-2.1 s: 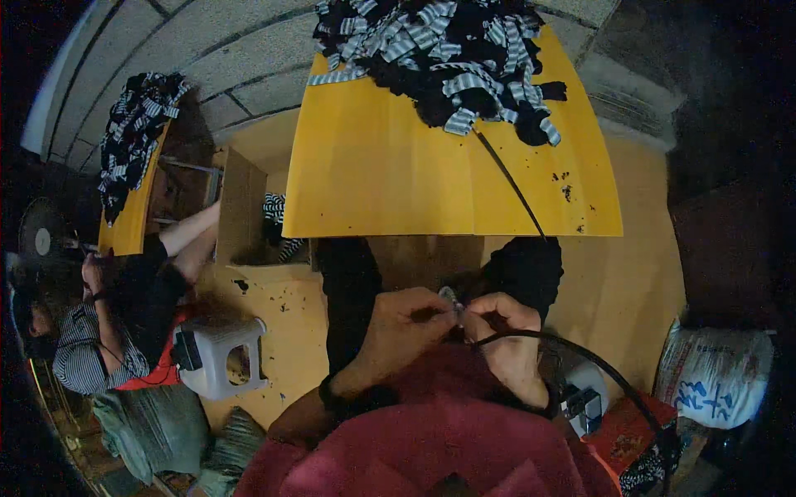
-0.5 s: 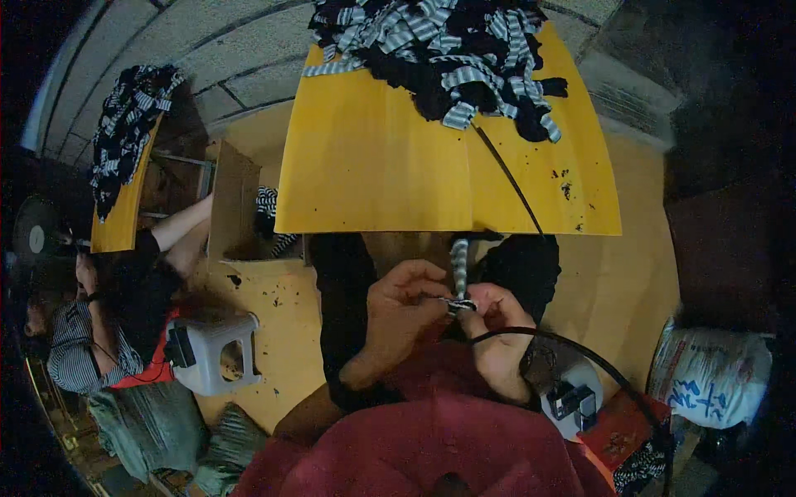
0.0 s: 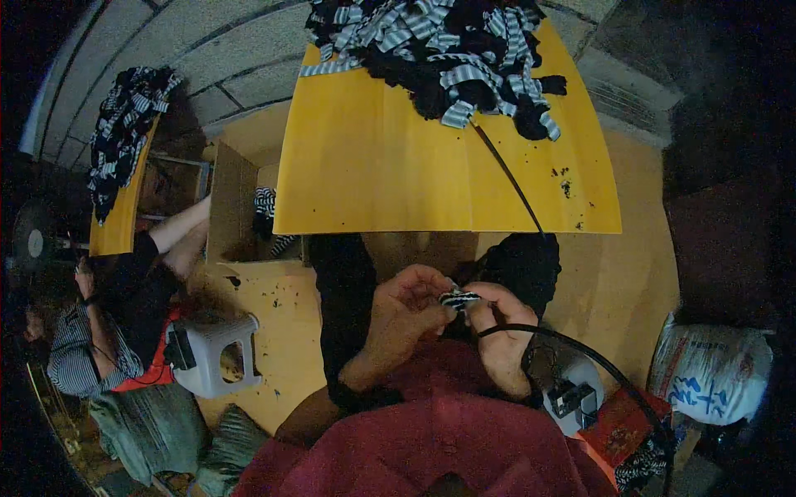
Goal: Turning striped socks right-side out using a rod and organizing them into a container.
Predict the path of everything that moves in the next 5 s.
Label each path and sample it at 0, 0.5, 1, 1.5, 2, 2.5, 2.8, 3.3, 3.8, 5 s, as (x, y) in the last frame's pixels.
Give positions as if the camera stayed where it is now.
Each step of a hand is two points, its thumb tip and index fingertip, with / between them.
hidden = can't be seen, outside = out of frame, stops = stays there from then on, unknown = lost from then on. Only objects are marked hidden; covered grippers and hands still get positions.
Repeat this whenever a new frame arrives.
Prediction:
black and white striped sock: (459, 298) (450, 301) (443, 283) (459, 292) (452, 278) (452, 286) (454, 296) (455, 300) (451, 304) (458, 316)
left hand: (452, 307)/(450, 287) (439, 293)/(437, 286) (437, 317)/(433, 293) (445, 303)/(445, 291) (430, 295)/(432, 285) (436, 315)/(437, 299) (447, 331)/(448, 309) (437, 312)/(439, 299) (437, 325)/(434, 306) (436, 316)/(439, 305)
right hand: (475, 306)/(470, 292) (462, 312)/(458, 306) (462, 309)/(458, 300) (469, 314)/(467, 306) (466, 315)/(467, 306) (470, 317)/(475, 305) (474, 318)/(475, 309) (465, 312)/(465, 306) (470, 308)/(470, 300) (474, 315)/(474, 312)

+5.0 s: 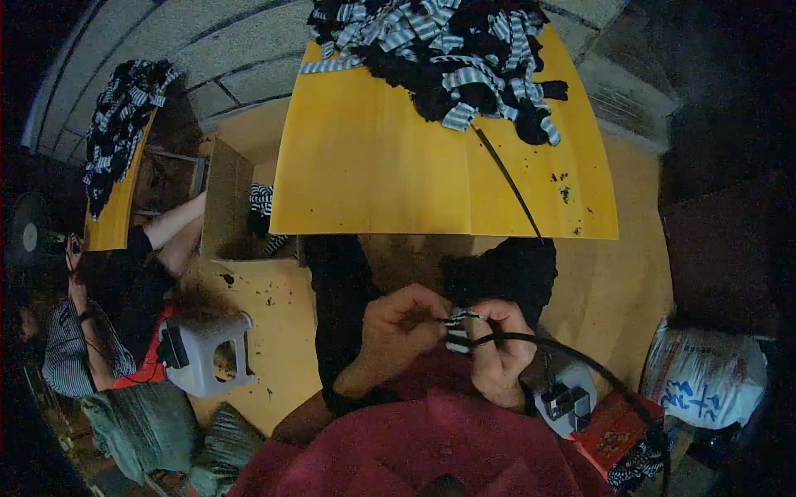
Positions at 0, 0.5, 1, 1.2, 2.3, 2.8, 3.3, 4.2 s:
black and white striped sock: (458, 321) (456, 324) (452, 313) (456, 313) (452, 310) (454, 321) (462, 328) (454, 337)
left hand: (435, 320)/(438, 309) (446, 319)/(451, 303) (438, 311)/(438, 296) (439, 311)/(441, 300) (451, 318)/(441, 305) (439, 311)/(444, 305) (444, 332)/(450, 320) (442, 321)/(447, 311)
right hand: (473, 320)/(473, 317) (476, 318)/(479, 313) (467, 328)/(468, 315) (476, 316)/(475, 309) (475, 317)/(475, 310) (480, 327)/(481, 324) (480, 312)/(479, 310) (470, 341)/(472, 323)

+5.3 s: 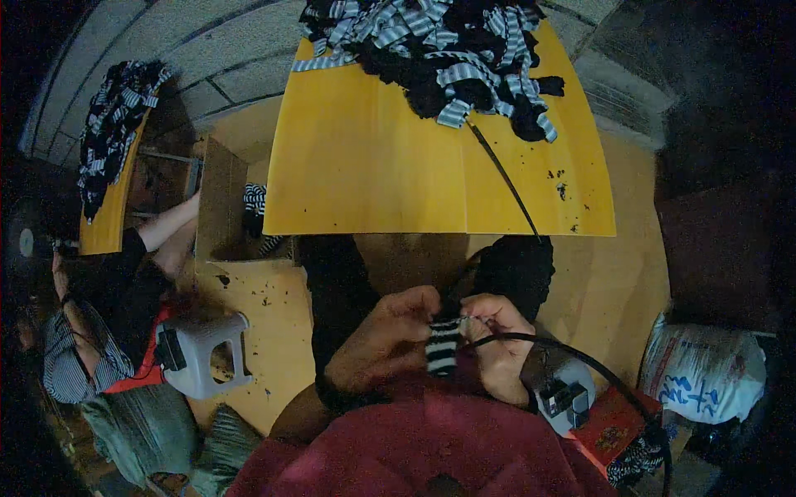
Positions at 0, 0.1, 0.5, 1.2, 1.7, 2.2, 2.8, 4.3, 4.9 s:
black and white striped sock: (444, 339) (448, 332) (443, 330) (445, 328) (443, 348) (462, 329) (459, 281) (358, 205) (349, 215)
thin dark rod: (504, 176) (504, 176) (504, 176) (504, 176) (504, 176) (504, 176) (504, 176) (436, 264) hidden
left hand: (431, 330)/(426, 318) (436, 324)/(433, 310) (430, 308)/(430, 299) (429, 296)/(425, 288) (442, 322)/(445, 319) (438, 312)/(441, 299) (451, 303)/(444, 261) (332, 168)/(344, 175) (371, 190)/(381, 216)
right hand: (468, 319)/(470, 315) (467, 316)/(468, 310) (468, 321)/(467, 316) (470, 313)/(472, 304) (469, 311)/(469, 304) (463, 298)/(465, 290) (471, 289)/(473, 272) (493, 314)/(492, 315) (483, 325)/(479, 328)

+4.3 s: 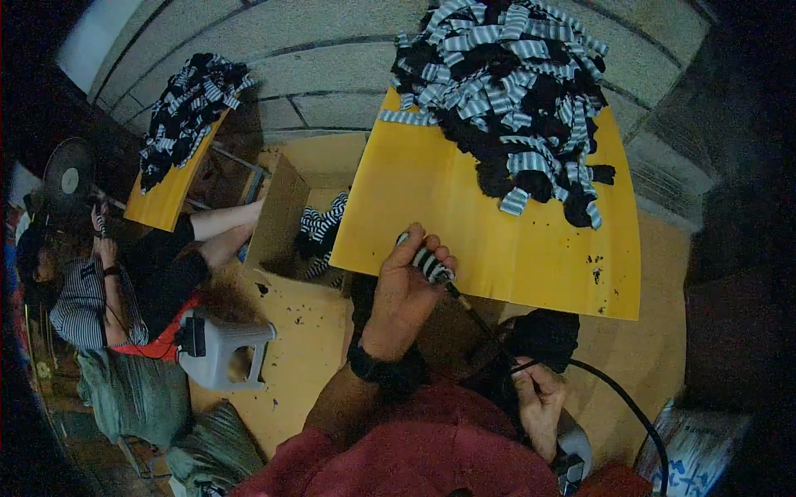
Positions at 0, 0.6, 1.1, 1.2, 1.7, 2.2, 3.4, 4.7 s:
black and white striped sock: (427, 262) (425, 273) (429, 301) (450, 304) (452, 320) (447, 321) (421, 337) (423, 318)
left hand: (411, 227)/(420, 235) (448, 258)/(451, 279) (468, 296)/(468, 301) (487, 312)/(487, 316) (453, 261)/(459, 280) (437, 278)/(445, 296) (418, 296)/(428, 313) (375, 263)/(407, 278)
right hand: (517, 374)/(516, 375) (506, 382)/(502, 384) (499, 381)/(496, 377) (505, 379)/(500, 375) (497, 376)/(489, 379) (496, 376)/(491, 375) (490, 375)/(486, 381) (487, 365)/(482, 349)

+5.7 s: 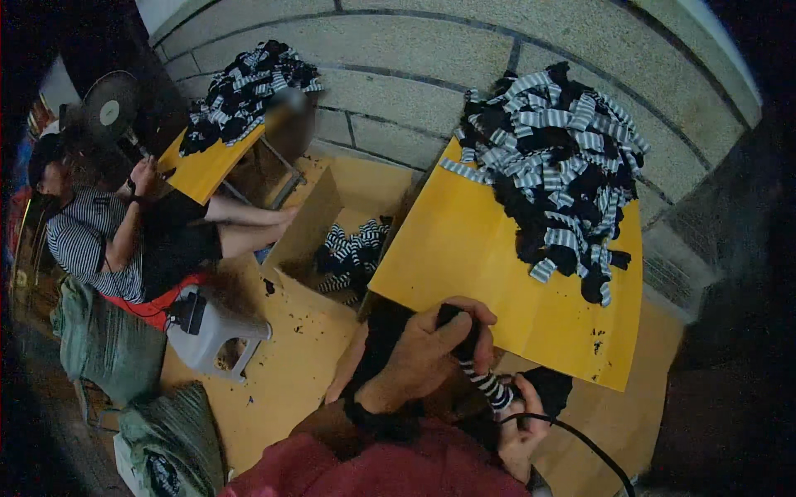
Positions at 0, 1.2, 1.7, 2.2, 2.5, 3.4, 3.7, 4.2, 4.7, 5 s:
black and white striped sock: (476, 367) (468, 347) (470, 356) (455, 343) (460, 357) (483, 354) (480, 360) (469, 356) (484, 364) (485, 360)
left hand: (466, 312)/(487, 314) (450, 317)/(452, 290) (464, 338)/(452, 318) (442, 319)/(421, 289) (450, 333)/(467, 317) (465, 323)/(455, 315) (473, 338)/(464, 332) (466, 318)/(470, 306) (503, 367)/(510, 353) (478, 318)/(488, 305)
right hand: (506, 408)/(521, 383) (491, 403)/(498, 382) (492, 401)/(497, 381) (490, 400)/(495, 380) (488, 401)/(501, 379) (483, 403)/(501, 375) (478, 405)/(464, 379) (499, 402)/(506, 376) (496, 411)/(492, 384) (491, 401)/(497, 376)

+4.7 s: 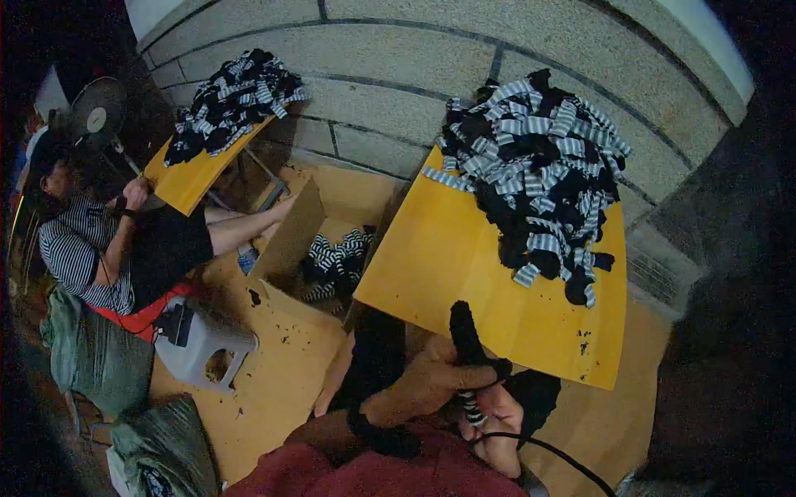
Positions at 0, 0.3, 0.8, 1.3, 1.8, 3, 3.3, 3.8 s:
black and white striped sock: (470, 369) (471, 365) (473, 373) (474, 370) (463, 357) (461, 374) (446, 371) (451, 363)
left hand: (489, 371)/(496, 357) (462, 324)/(471, 311) (476, 337)/(479, 324) (479, 347)/(489, 334) (444, 311)/(456, 294) (432, 316)/(451, 302) (411, 296)/(429, 295) (422, 312)/(437, 300)
right hand: (485, 414)/(479, 389) (479, 405)/(484, 380) (494, 413)/(500, 385) (486, 411)/(479, 383) (492, 414)/(502, 388) (481, 409)/(485, 383) (476, 414)/(496, 384) (483, 409)/(486, 385)

